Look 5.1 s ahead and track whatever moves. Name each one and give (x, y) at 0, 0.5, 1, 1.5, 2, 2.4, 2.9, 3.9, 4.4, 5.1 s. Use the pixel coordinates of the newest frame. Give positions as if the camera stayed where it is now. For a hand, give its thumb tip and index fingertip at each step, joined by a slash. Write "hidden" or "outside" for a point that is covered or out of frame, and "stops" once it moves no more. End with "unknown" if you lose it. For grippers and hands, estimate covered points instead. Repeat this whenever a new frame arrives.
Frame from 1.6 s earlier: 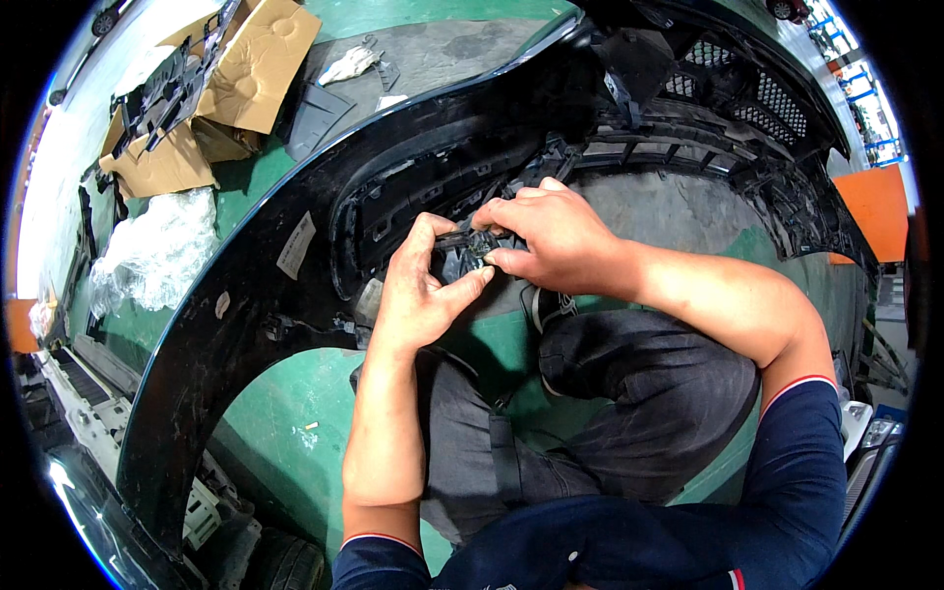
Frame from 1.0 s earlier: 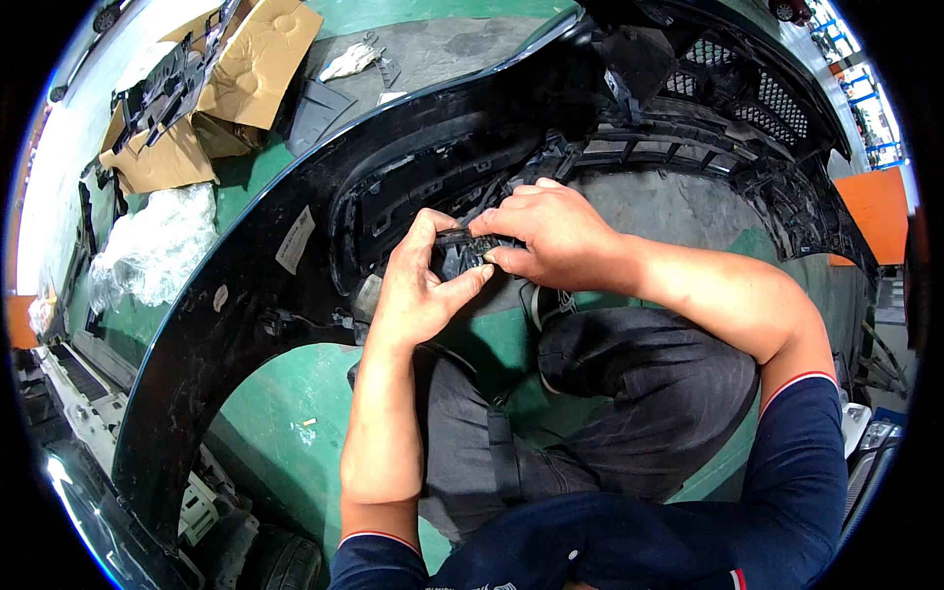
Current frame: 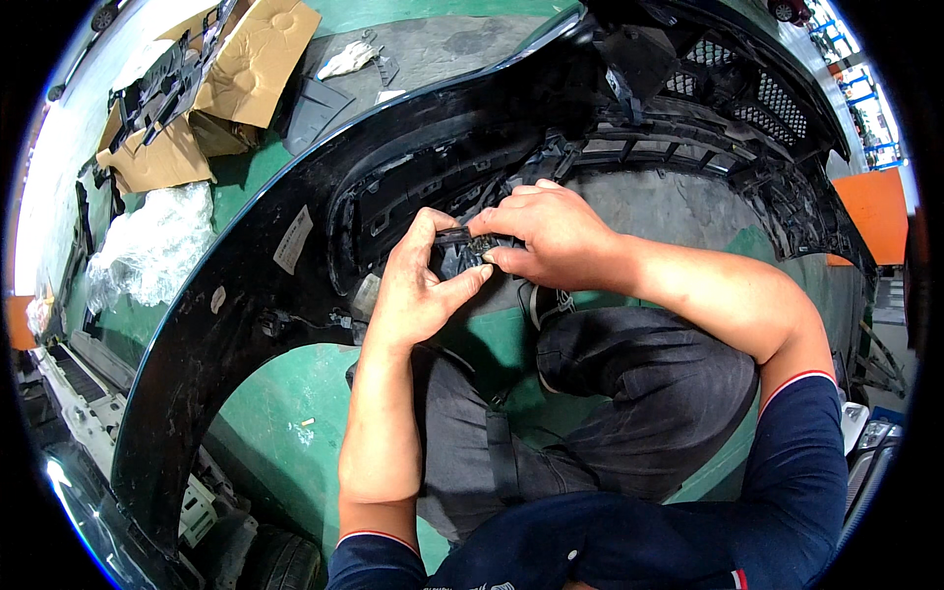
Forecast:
small black plastic module with wiring connector: (460, 251) (450, 250) (440, 249) (434, 247) (439, 251) (446, 244) (475, 254) (451, 239) (449, 238) (482, 247)
left hand: (489, 274)/(460, 238) (483, 275)/(452, 239) (461, 270)/(435, 235) (456, 268)/(433, 232) (459, 279)/(440, 237) (486, 276)/(437, 205) (512, 286)/(477, 248) (486, 264)/(450, 232) (484, 264)/(450, 233) (515, 274)/(480, 234)
right hand: (499, 260)/(477, 230) (500, 262)/(480, 234) (475, 260)/(463, 238) (473, 257)/(463, 238) (476, 263)/(465, 243) (486, 259)/(477, 237) (511, 265)/(500, 240) (490, 253)/(483, 232) (485, 253)/(473, 229) (520, 261)/(513, 235)

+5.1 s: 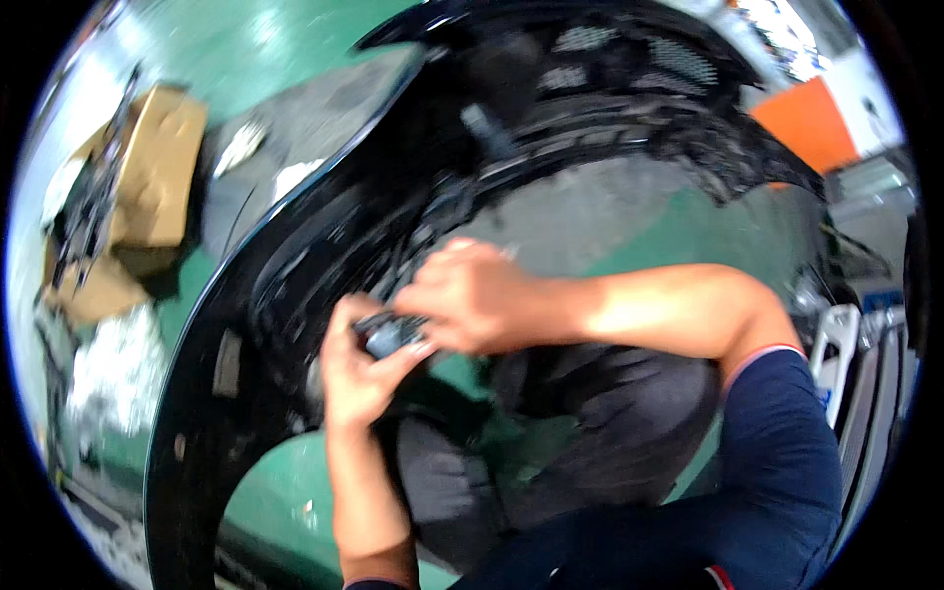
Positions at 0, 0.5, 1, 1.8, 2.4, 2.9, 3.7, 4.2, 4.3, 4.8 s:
small black plastic module with wiring connector: (388, 333) (402, 347) (399, 349) (395, 349) (376, 347) (365, 353) (369, 348) (384, 355) (389, 352) (383, 347)
left hand: (428, 348)/(383, 320) (446, 364)/(401, 338) (444, 365)/(398, 341) (441, 367)/(395, 339) (426, 361)/(373, 334) (415, 366)/(362, 341) (415, 365)/(364, 336) (431, 373)/(378, 349) (433, 374)/(381, 347) (427, 364)/(381, 339)
right hand: (429, 334)/(414, 311) (450, 340)/(420, 321) (447, 342)/(417, 322) (442, 343)/(414, 323) (420, 343)/(407, 323) (406, 348)/(396, 327) (412, 346)/(397, 324) (426, 348)/(405, 319) (431, 349)/(405, 319) (431, 344)/(405, 309)

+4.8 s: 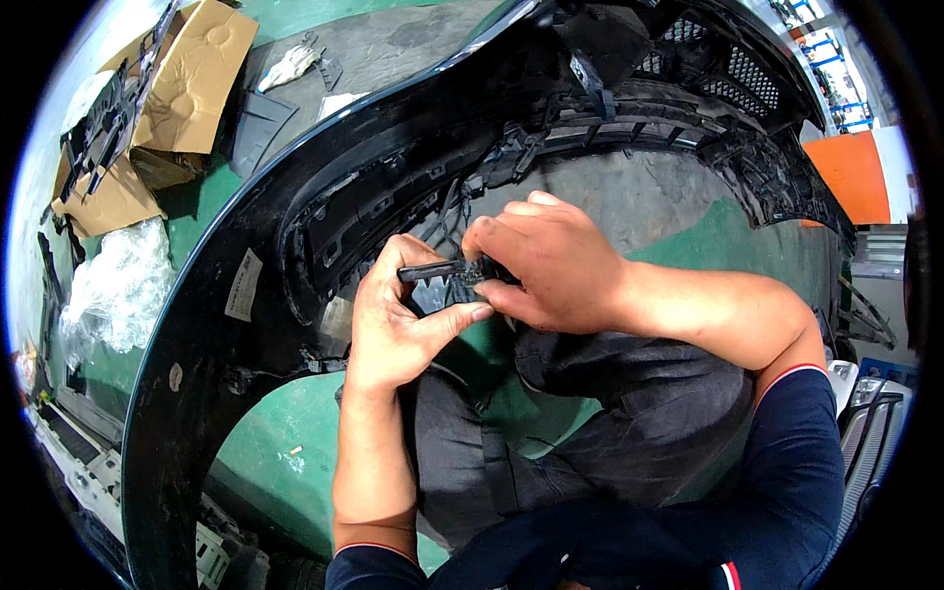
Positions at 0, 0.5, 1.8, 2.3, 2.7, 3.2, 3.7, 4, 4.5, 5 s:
right hand: (493, 290)/(478, 246) (495, 294)/(476, 251) (498, 295)/(482, 262) (499, 296)/(479, 263) (495, 298)/(476, 264) (495, 299)/(469, 264) stops

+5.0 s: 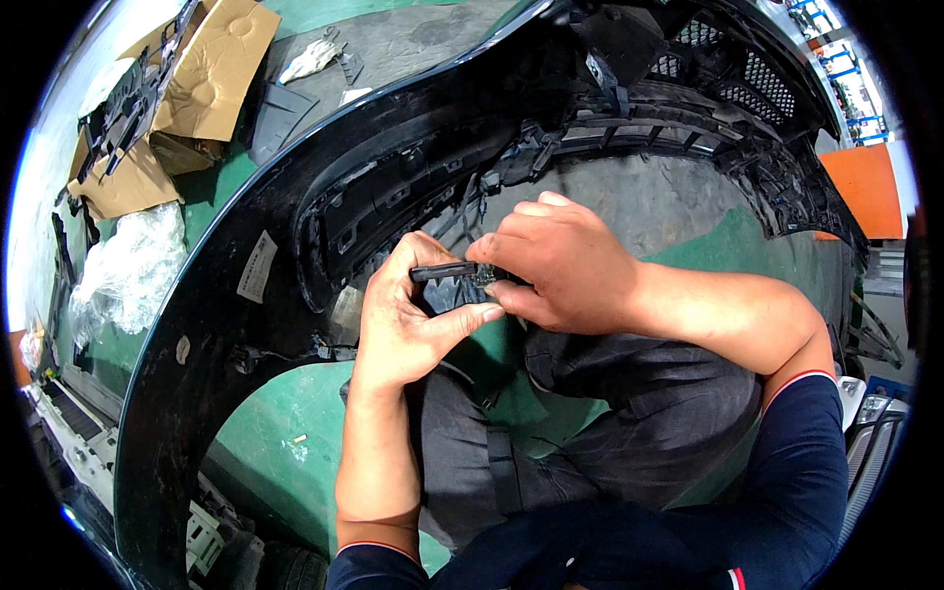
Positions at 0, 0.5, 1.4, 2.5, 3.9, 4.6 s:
small black plastic module with wiring connector: (454, 285) (453, 284) (447, 286) (446, 288) (435, 286) (436, 284)
left hand: (501, 312)/(457, 277) (500, 314)/(457, 277) (495, 314)/(450, 279) (497, 316)/(451, 278) (463, 300)/(438, 278) (466, 300)/(439, 279)

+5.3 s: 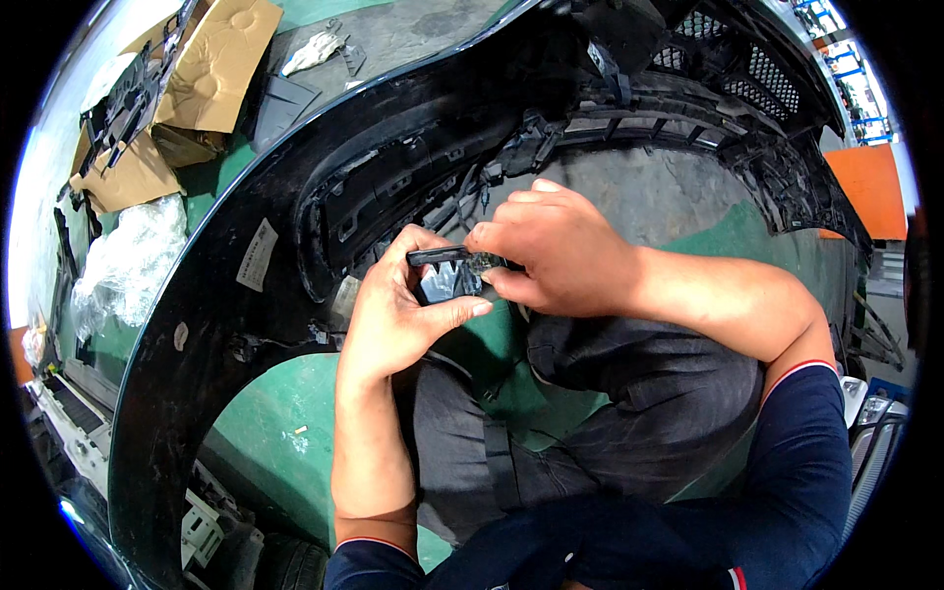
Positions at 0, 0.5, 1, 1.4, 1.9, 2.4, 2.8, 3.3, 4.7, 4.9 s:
small black plastic module with wiring connector: (450, 273) (448, 277) (441, 278) (440, 294) (454, 292) (451, 286) stops
left hand: (488, 309)/(449, 258) (495, 312)/(453, 263) (491, 308)/(444, 275) (490, 317)/(434, 285) (494, 303)/(451, 279) stops
right hand: (499, 278)/(482, 245) (495, 281)/(479, 253) (491, 280)/(476, 252) (487, 288)/(459, 221) (503, 272)/(477, 221) (501, 277)/(479, 235) (495, 285)/(474, 238) (492, 289)/(482, 251) stops

